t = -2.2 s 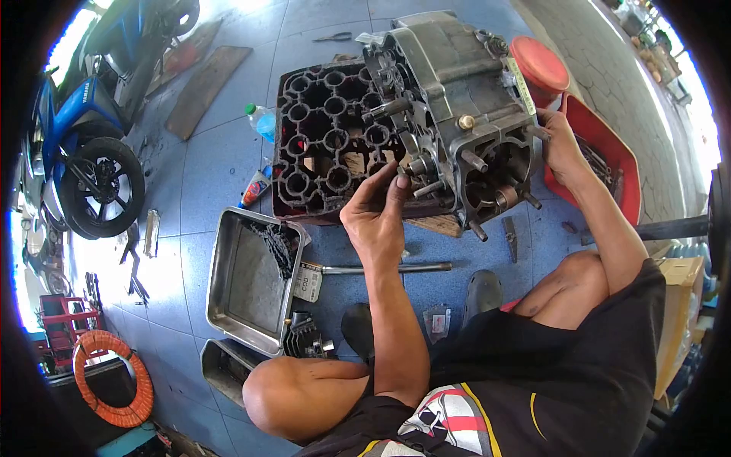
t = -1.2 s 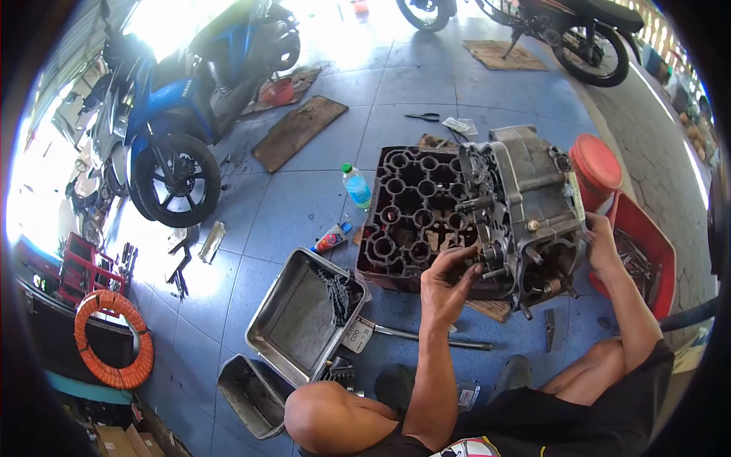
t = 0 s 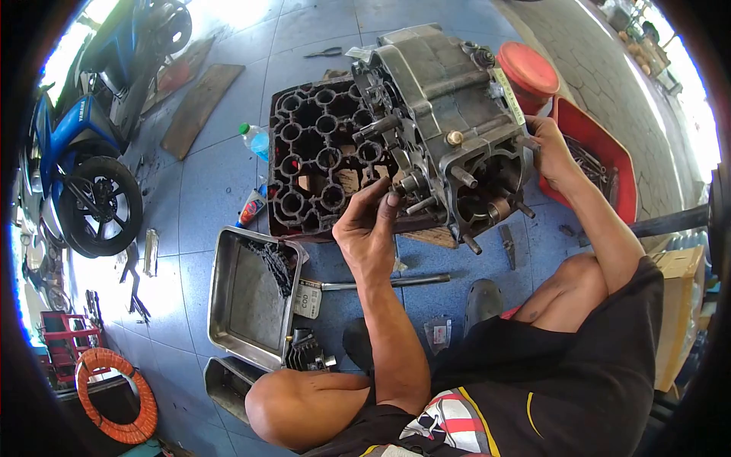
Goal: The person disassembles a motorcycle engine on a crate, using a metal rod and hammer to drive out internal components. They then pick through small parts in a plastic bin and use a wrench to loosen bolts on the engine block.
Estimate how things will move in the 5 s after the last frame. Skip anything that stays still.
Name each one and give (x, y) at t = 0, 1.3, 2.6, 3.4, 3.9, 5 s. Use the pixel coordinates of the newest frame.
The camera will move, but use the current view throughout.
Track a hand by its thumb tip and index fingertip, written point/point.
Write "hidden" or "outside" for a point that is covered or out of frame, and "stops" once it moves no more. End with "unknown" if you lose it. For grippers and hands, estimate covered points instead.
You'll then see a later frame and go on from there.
grey motorcycle engine crankcase: (450, 128) (450, 128) (451, 127) (462, 115) (469, 110) (448, 137)

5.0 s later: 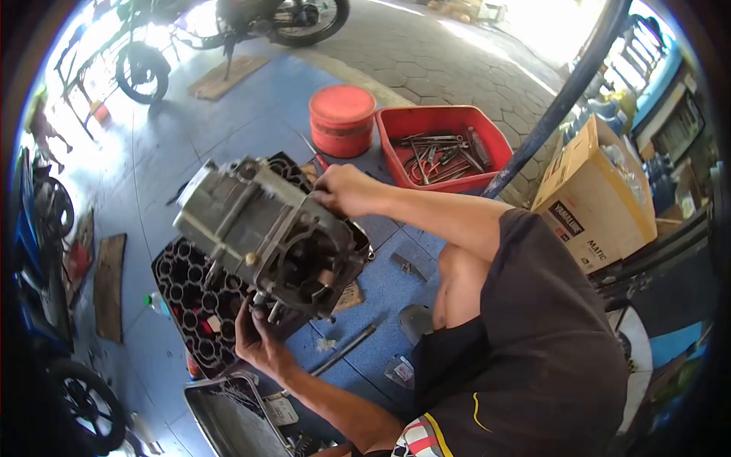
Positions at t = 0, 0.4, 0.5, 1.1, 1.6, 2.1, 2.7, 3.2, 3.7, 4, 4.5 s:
grey motorcycle engine crankcase: (270, 238) (264, 237) (269, 233) (268, 239) (258, 250) (255, 237) (259, 230) stops
left hand: (251, 310)/(251, 299) (244, 304)/(255, 302) (245, 305)/(255, 303) (257, 303)/(245, 294) (264, 327)/(243, 312) (240, 319)/(260, 333) (356, 391)/(342, 400) (330, 370)/(312, 376) (321, 363)/(304, 365) (333, 370)/(313, 369) (377, 352)/(352, 342)
right hand: (313, 195)/(320, 196) (334, 193)/(337, 191) (358, 167)/(358, 168) (362, 171)/(360, 174) (450, 175)/(450, 177) (436, 182)/(429, 175) (440, 185)/(430, 177) (440, 171)/(445, 173) (446, 184)/(449, 182) (448, 184)/(446, 180) (460, 86)/(458, 89)

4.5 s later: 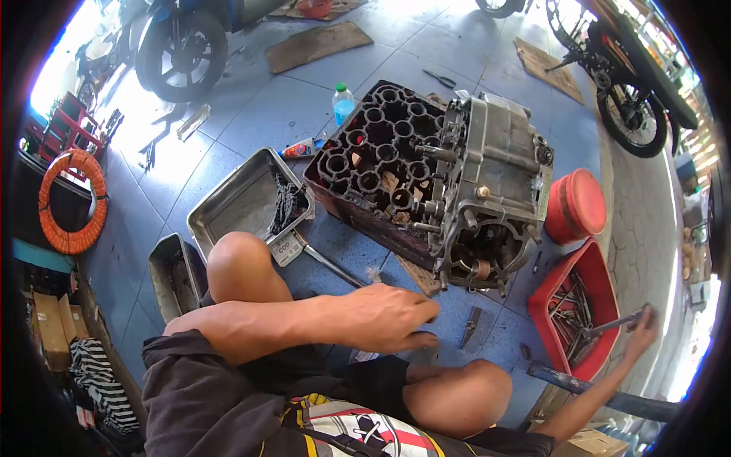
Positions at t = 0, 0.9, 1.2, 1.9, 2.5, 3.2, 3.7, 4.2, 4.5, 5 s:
long steel combination wrench: (617, 323) (352, 259) (384, 262) (400, 242) (385, 260) (400, 244) (395, 258) (397, 258) (395, 270) (397, 245)
left hand: (423, 344)/(421, 316) (365, 258)/(363, 199) (397, 255)/(396, 203) (406, 232)/(407, 194) (412, 242)/(416, 200) (400, 235)/(408, 193) (401, 242)/(410, 197) (408, 248)/(411, 197) (417, 251)/(422, 203) (399, 239)/(406, 193)
right hand: (644, 310)/(641, 309) (523, 243)/(530, 212) (507, 237)/(510, 218) (506, 238)/(511, 224) (507, 237)/(514, 220) (514, 229)/(514, 223) (509, 230)/(510, 217) (509, 231)/(514, 226) (509, 229)/(514, 226) (511, 224)/(514, 226)

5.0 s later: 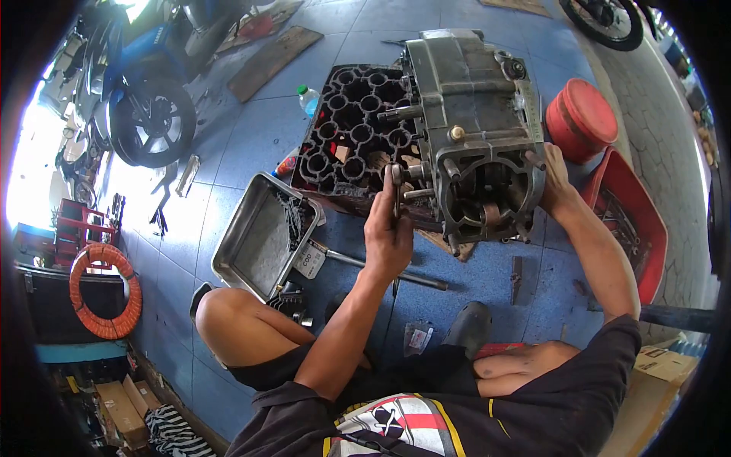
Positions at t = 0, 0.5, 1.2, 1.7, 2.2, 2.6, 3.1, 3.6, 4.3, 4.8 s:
long steel combination wrench: (396, 223) (394, 246) (400, 212) (386, 249) (393, 220) (386, 245) (399, 226) (371, 242) (378, 246) (401, 236)
left hand: (398, 216)/(385, 167) (406, 226)/(394, 173) (397, 208)/(378, 171) (403, 218)/(412, 174) (394, 213)/(380, 169) (405, 226)/(400, 171) (399, 216)/(388, 170) (403, 207)/(408, 194) (399, 219)/(414, 178) (408, 240)/(386, 177)

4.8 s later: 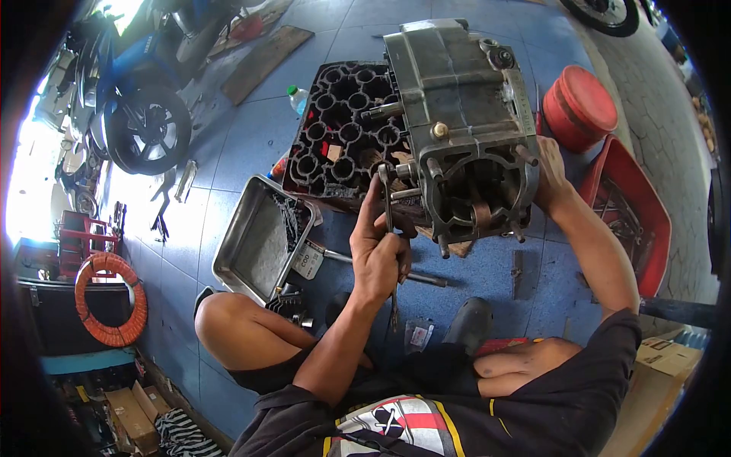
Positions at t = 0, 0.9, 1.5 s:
long steel combination wrench: (391, 238) (374, 211) (374, 205)
left hand: (397, 242)/(373, 178) (391, 176)/(393, 189) (386, 160)/(398, 187)
right hand: (504, 154)/(510, 152) (501, 163)/(498, 142) (504, 171)/(502, 145)

